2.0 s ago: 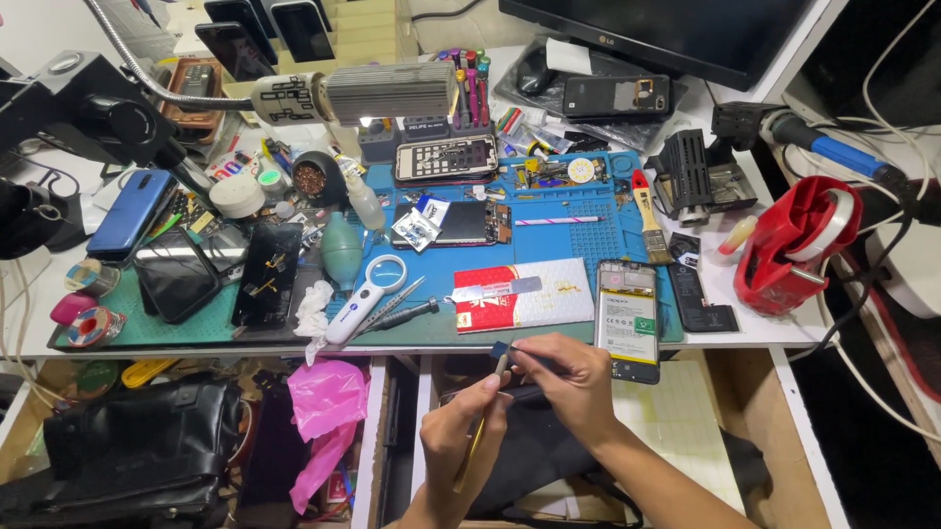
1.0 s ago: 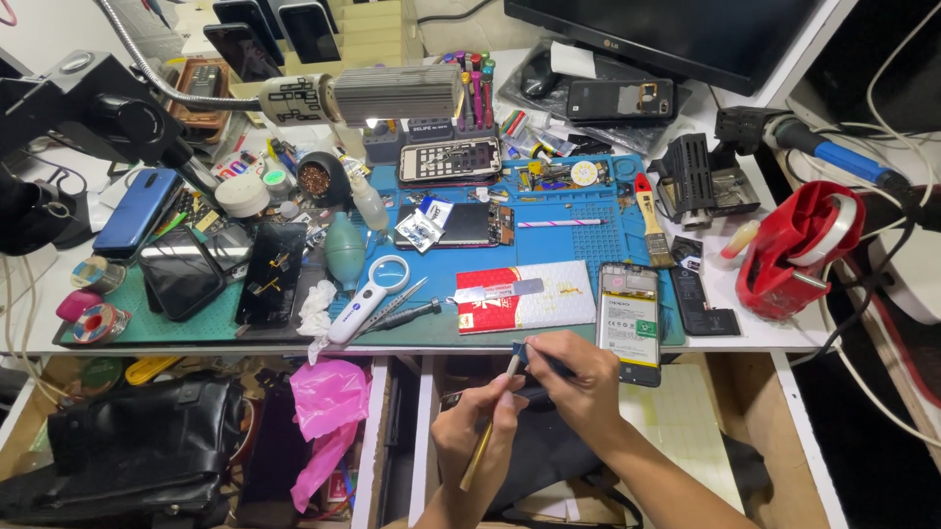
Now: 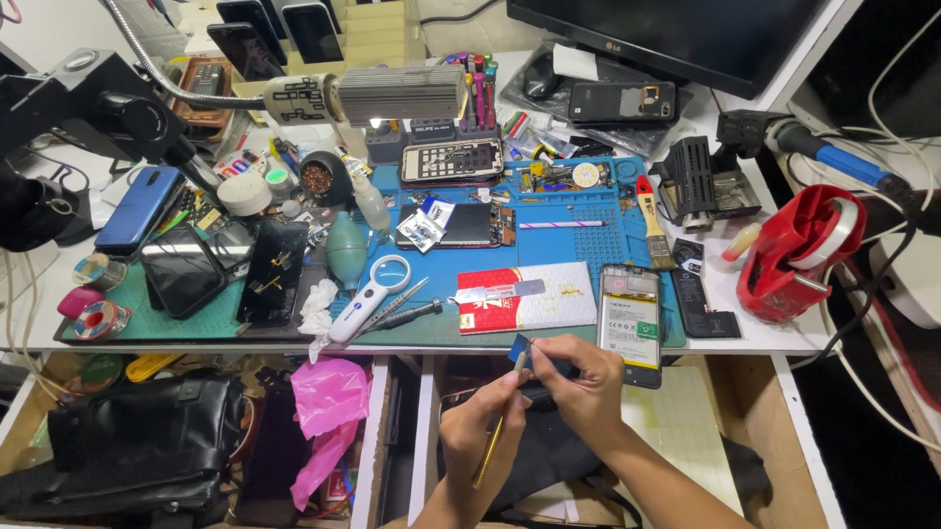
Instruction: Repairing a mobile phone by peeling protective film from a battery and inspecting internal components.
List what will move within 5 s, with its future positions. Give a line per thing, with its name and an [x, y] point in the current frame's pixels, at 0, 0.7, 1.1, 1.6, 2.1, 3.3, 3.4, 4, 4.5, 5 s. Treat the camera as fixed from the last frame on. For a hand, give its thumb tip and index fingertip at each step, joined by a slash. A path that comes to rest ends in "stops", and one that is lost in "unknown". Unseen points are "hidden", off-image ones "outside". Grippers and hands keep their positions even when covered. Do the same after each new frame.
gold-handled craft knife: [498, 422] [424, 412] [355, 364] [391, 302] [412, 277] [413, 287] stops
small clear plastic film: hidden hidden hidden hidden hidden hidden hidden hidden [490, 343] [412, 299]
left hand: [515, 394]/[514, 380] [438, 391]/[450, 372] [383, 352]/[383, 329] [392, 335]/[415, 320] [398, 290]/[413, 269] [501, 356]/[504, 355] [502, 358]/[501, 357] [508, 355]/[509, 350] [484, 340]/[484, 336] [410, 305]/[406, 290]
right hand: [535, 350]/[531, 352] [532, 360]/[531, 353] [534, 386]/[528, 385] [534, 346]/[530, 340] [531, 354]/[522, 354] [509, 359]/[508, 371] [512, 355]/[525, 380] [517, 354]/[508, 363] [514, 357]/[499, 371] [518, 348]/[505, 374]

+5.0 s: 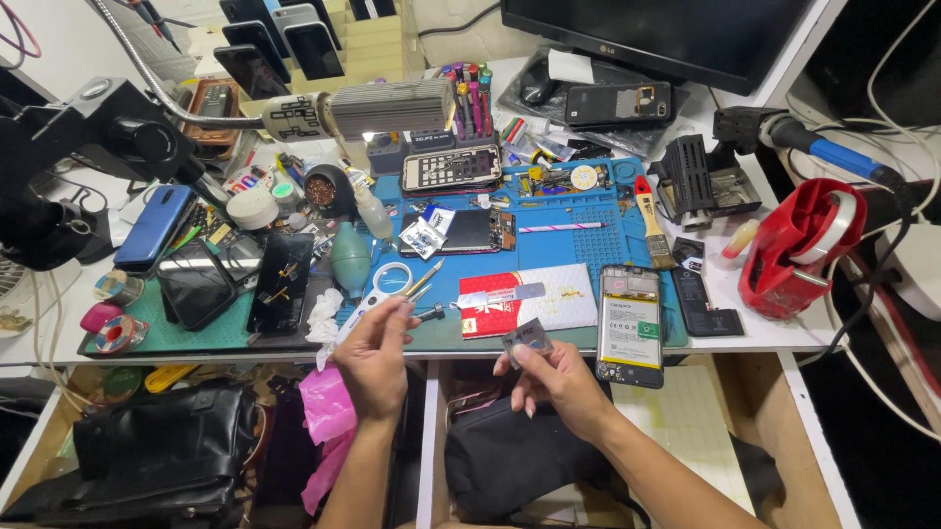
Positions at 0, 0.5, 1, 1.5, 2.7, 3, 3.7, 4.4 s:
small blue-grey parts card: [526, 341] [527, 334] [512, 345] [529, 334] [522, 336] [534, 333] [559, 343] [551, 345]
small clear plastic film: [407, 306] [450, 320] stops
left hand: [406, 312]/[401, 297] [435, 338]/[441, 320] [494, 342]/[499, 349] [520, 341]/[520, 341] [506, 328]/[520, 349] [515, 332]/[528, 348] [485, 319]/[493, 344] [516, 346]/[518, 346]
right hand: [513, 351]/[501, 377] [512, 348]/[508, 368] [506, 360]/[506, 362] [521, 344]/[519, 351] [534, 334]/[522, 321] [519, 349]/[523, 315] [559, 335]/[548, 339] [524, 340]/[528, 345]

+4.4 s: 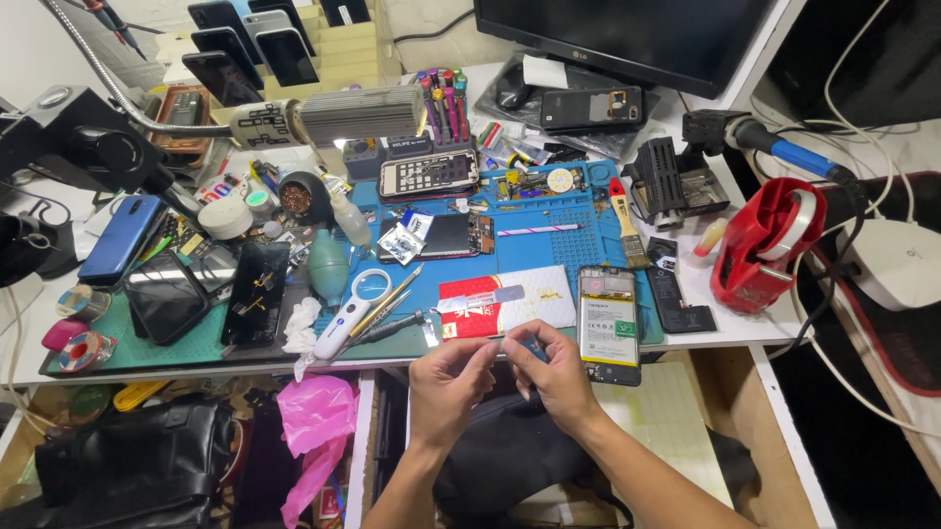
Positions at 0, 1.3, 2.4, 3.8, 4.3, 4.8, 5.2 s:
small blue-grey parts card: [531, 347] [529, 330] [522, 258] [534, 240] [604, 273] [614, 278] [580, 291]
left hand: [496, 348]/[498, 349] [522, 317]/[518, 329] [487, 308]/[486, 306] [534, 248]/[526, 246] [531, 282]/[534, 273] [551, 297]/[551, 293] [509, 277]/[502, 269]
right hand: [504, 343]/[509, 347] [527, 324]/[495, 365] [513, 332]/[497, 344] [505, 340]/[495, 354] [607, 279]/[603, 293] [617, 275]/[608, 292] [569, 291]/[566, 301]

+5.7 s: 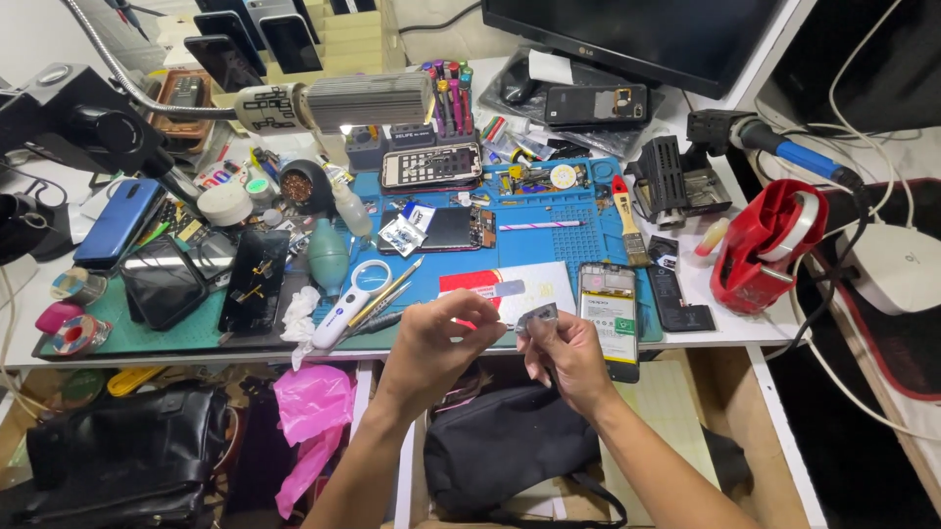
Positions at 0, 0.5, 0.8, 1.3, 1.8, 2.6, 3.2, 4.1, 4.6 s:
left hand: [501, 328]/[498, 320] [502, 334]/[504, 327] [499, 332]/[498, 327] [498, 329]/[499, 323] [501, 327]/[500, 321] [489, 331]/[490, 327] [498, 340]/[495, 335] stops
right hand: [532, 314]/[529, 339] [525, 322]/[523, 341] [525, 323]/[524, 340] [523, 331]/[524, 348] [519, 330]/[522, 345] [532, 324]/[528, 344] [537, 319]/[530, 349] [531, 330]/[526, 349] [521, 338]/[524, 354]

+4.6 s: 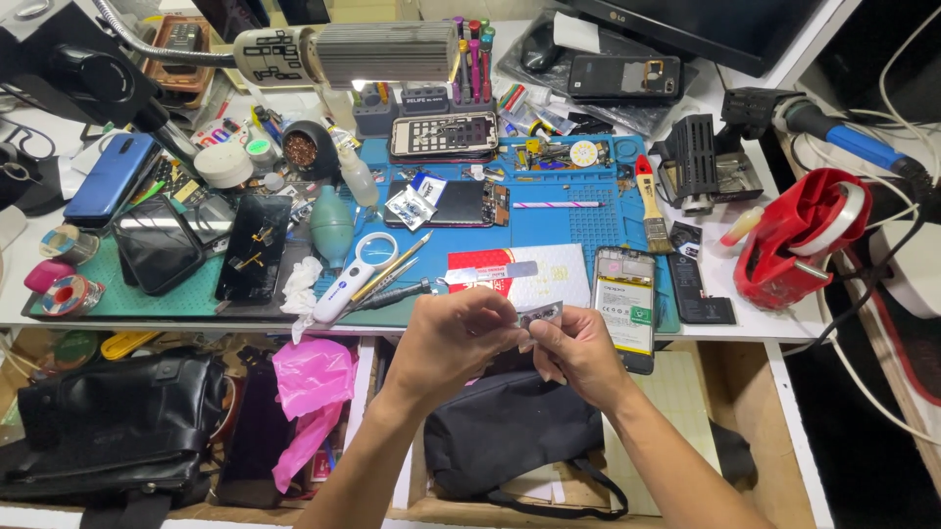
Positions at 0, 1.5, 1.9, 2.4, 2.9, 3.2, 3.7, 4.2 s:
left hand: [519, 332]/[517, 321] [515, 324]/[515, 319] [517, 326]/[524, 311] [520, 327]/[517, 311] [523, 328]/[524, 322] [525, 327]/[522, 321] [520, 317]/[513, 304] [513, 313]/[517, 312]
right hand: [535, 324]/[537, 340] [538, 319]/[535, 332] [539, 315]/[533, 329] [539, 317]/[538, 338] [538, 318]/[537, 339] [532, 321]/[534, 340] [547, 303]/[521, 315] [551, 315]/[515, 307]

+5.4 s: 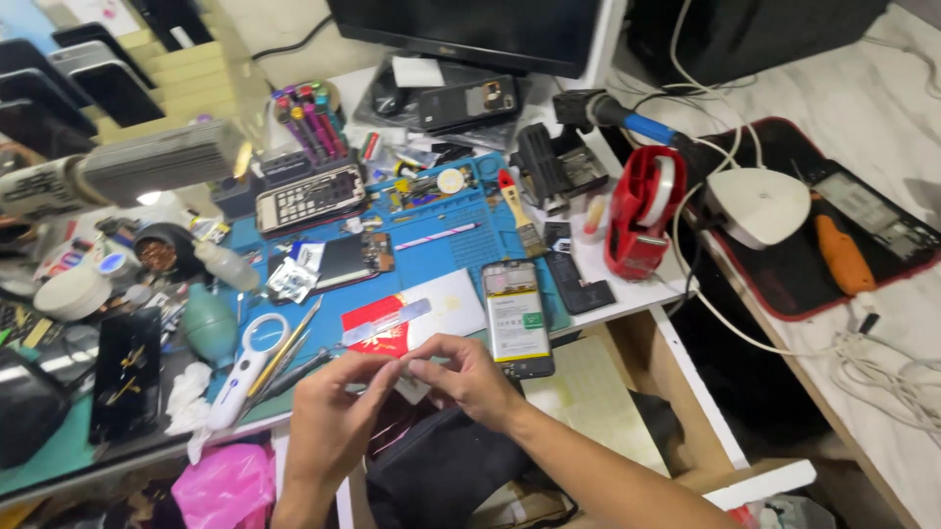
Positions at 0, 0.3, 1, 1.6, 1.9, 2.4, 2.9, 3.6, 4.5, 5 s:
small blue-grey parts card: [413, 382] [382, 408] [391, 415] [393, 410] [396, 403] [404, 398] [404, 395] [399, 401] [405, 407] [397, 410]
left hand: [401, 368]/[403, 367] [562, 268]/[562, 267] [649, 230]/[654, 237] [660, 248]/[661, 276] [651, 246]/[654, 258] [655, 253]/[652, 264] [663, 281]/[648, 274] [371, 397]/[390, 391] [378, 404]/[387, 388] [378, 397]/[380, 390]
right hand: [411, 367]/[407, 367] [399, 400]/[401, 398] [391, 401]/[388, 402] [392, 400]/[392, 401] [399, 389]/[399, 392] [407, 383]/[401, 382] [408, 379]/[404, 379] [405, 381]/[397, 387] [401, 386]/[400, 394] [399, 395]/[399, 399]

